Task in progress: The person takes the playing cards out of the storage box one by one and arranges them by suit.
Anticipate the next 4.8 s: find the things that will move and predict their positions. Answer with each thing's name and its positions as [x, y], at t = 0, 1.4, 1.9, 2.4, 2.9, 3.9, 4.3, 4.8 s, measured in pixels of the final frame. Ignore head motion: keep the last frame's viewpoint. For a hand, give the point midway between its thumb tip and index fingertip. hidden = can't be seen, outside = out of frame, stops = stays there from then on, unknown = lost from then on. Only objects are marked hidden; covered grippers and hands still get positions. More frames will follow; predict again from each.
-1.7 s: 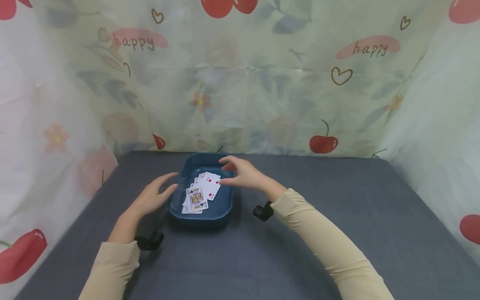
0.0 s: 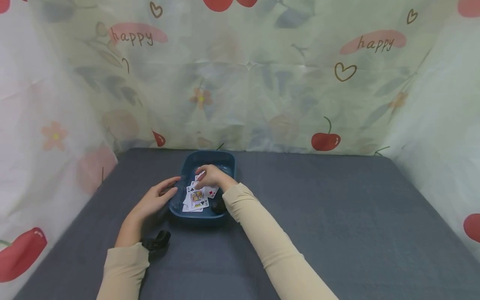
king of clubs card: [197, 197] [192, 193] [199, 179] [214, 168] [238, 163] [253, 169] stops
right hand: [197, 180] [197, 177] [204, 162] [218, 155] [239, 153] [256, 162] stops

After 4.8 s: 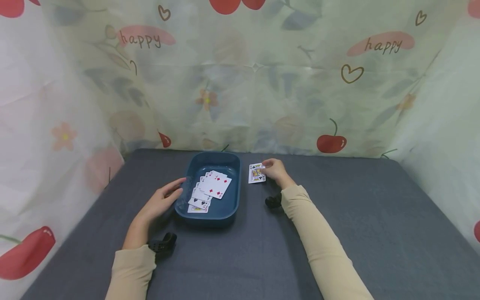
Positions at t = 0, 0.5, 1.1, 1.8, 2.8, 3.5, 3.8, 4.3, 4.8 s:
four of diamonds card: [217, 186] [217, 186] [217, 186] [217, 186] [216, 188] [213, 190] [210, 185] [204, 175] [210, 170]
right hand: [261, 167] [264, 165] [246, 157] [215, 159] [213, 176] [212, 181] [210, 175] [205, 161] [212, 158]

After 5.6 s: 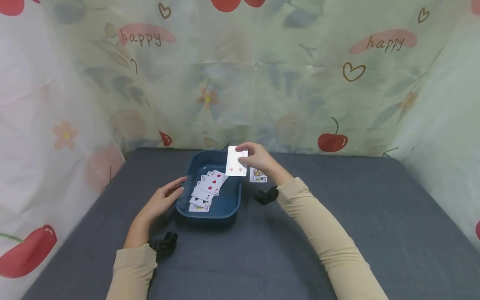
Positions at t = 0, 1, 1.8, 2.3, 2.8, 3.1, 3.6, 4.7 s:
four of diamonds card: [237, 162] [277, 163] [284, 171] stops
right hand: [238, 155] [277, 161] [284, 167] [284, 169] [283, 168] [283, 168] [284, 165] [228, 158]

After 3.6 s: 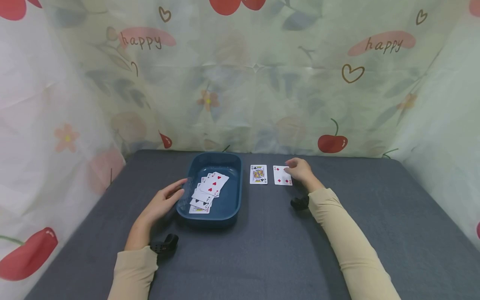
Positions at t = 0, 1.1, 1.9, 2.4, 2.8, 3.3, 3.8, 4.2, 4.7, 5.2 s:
three of hearts card: [215, 183] [215, 183] [215, 183] [215, 183] [212, 186] [211, 187] [211, 187] [210, 187] [206, 190] [205, 181]
right hand: [284, 166] [229, 159] [213, 165] unknown

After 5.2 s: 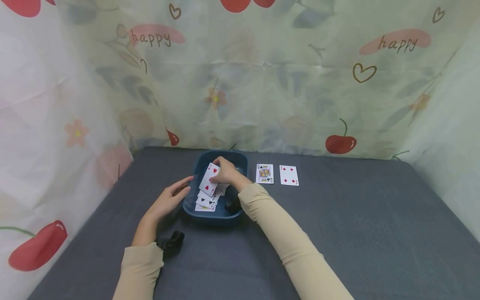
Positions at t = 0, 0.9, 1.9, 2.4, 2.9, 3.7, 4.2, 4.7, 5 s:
three of hearts card: [211, 179] [224, 163] [265, 162] [286, 165] [309, 169] [314, 175] stops
right hand: [214, 171] [226, 158] [264, 158] [284, 162] [308, 166] [315, 171] [317, 173] [312, 168] [293, 162]

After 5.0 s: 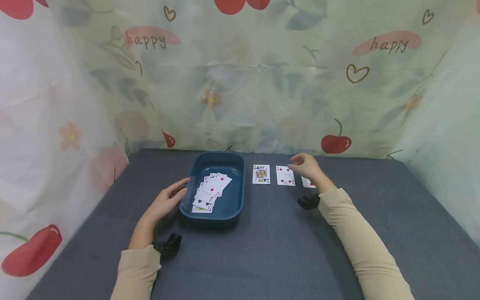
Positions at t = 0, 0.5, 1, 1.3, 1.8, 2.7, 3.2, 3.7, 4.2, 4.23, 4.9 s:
two of diamonds card: [217, 185] [217, 185] [217, 185] [217, 185] [217, 185] [211, 187] [209, 179] [213, 170] [227, 169] [228, 169] [255, 168]
right hand: [289, 162] [255, 157] [226, 156] [217, 160] [216, 171] [217, 182] [213, 173] [215, 163] [228, 160] [229, 160] [256, 160]

